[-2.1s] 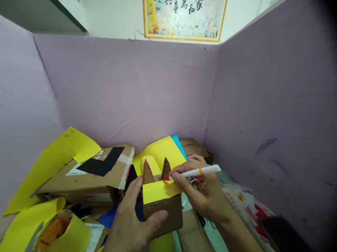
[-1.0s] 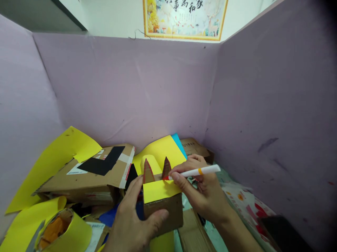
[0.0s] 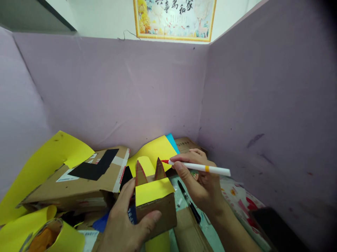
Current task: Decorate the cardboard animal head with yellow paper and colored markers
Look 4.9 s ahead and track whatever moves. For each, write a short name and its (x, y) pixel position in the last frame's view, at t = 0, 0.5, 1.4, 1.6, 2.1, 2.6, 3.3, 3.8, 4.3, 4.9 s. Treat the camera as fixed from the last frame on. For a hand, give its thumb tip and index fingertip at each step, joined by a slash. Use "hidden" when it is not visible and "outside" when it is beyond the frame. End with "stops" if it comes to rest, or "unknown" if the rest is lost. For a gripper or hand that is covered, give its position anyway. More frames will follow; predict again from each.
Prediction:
white marker with red tip and orange band: (197, 167) (192, 166) (197, 166) (195, 168) (198, 167) (195, 168) (194, 168) (206, 165) (200, 174) (196, 174)
right hand: (176, 163)/(171, 165) (174, 166)/(172, 173) (176, 164)/(173, 169) (175, 164)/(171, 168) (177, 163)/(174, 168) (174, 163)/(169, 162) (173, 162)/(169, 163) (183, 160)/(177, 161) (179, 169)/(174, 173) (177, 170)/(173, 176)

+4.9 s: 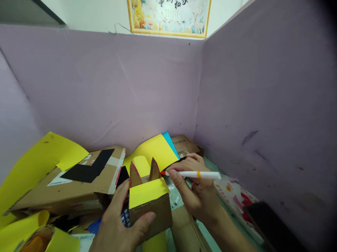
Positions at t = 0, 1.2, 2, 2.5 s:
white marker with red tip and orange band: (191, 174) (199, 171) outside outside
right hand: (172, 170)/(168, 177) (175, 168)/(174, 174) outside/(209, 240) outside/(210, 246)

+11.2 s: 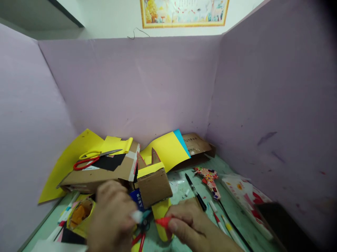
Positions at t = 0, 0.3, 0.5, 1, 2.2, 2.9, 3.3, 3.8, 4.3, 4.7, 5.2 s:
cardboard animal head with pointed ears and yellow paper: (154, 184) (154, 184) (157, 183) (164, 179) stops
thick red marker: (166, 222) (182, 187) (183, 185) (185, 182) hidden (215, 146) (230, 151) (204, 154) (189, 157) (187, 160) (181, 160)
translucent white marker cap: (137, 217) (114, 175) (126, 179) hidden hidden hidden hidden hidden hidden hidden hidden
left hand: (142, 215)/(140, 218) (113, 174)/(114, 177) (126, 174)/(132, 179) (144, 184)/(142, 192) (162, 183)/(149, 164) (162, 185)/(148, 165) (163, 183)/(147, 164) (165, 184)/(149, 164) (162, 185)/(149, 166) stops
right hand: (169, 215)/(171, 237) (171, 189)/(170, 182) unknown

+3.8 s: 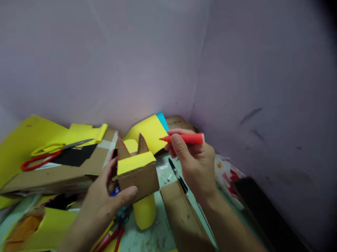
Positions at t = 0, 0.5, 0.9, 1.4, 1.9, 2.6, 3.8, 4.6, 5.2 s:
thick red marker: (184, 139) (166, 143) (163, 148) (157, 148) (157, 149) (156, 148) (157, 149) (191, 135) (181, 139)
right hand: (173, 134)/(168, 132) (159, 141)/(158, 141) (157, 143)/(154, 149) (151, 147)/(148, 145) (151, 147)/(148, 147) (150, 148)/(147, 146) (151, 147)/(148, 146) (191, 127)/(181, 132) (179, 131)/(170, 135)

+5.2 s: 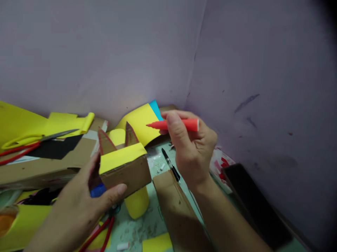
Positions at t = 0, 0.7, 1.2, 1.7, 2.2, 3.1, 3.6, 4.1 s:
thick red marker: (174, 125) (174, 129) (180, 129) (178, 130) (174, 137) (173, 140) (194, 149) (212, 187)
left hand: (127, 177)/(108, 149) (121, 179)/(109, 150) (120, 178)/(108, 150) (120, 178)/(108, 150) (120, 178)/(109, 149) (122, 179)/(111, 150) (125, 180)/(113, 147) (124, 176)/(117, 153)
right hand: (172, 116)/(162, 122) (166, 126)/(162, 118) (174, 121)/(165, 129) (169, 126)/(167, 124) (163, 134)/(163, 130) (161, 139)/(160, 133) (179, 147)/(185, 144) (200, 191)/(197, 181)

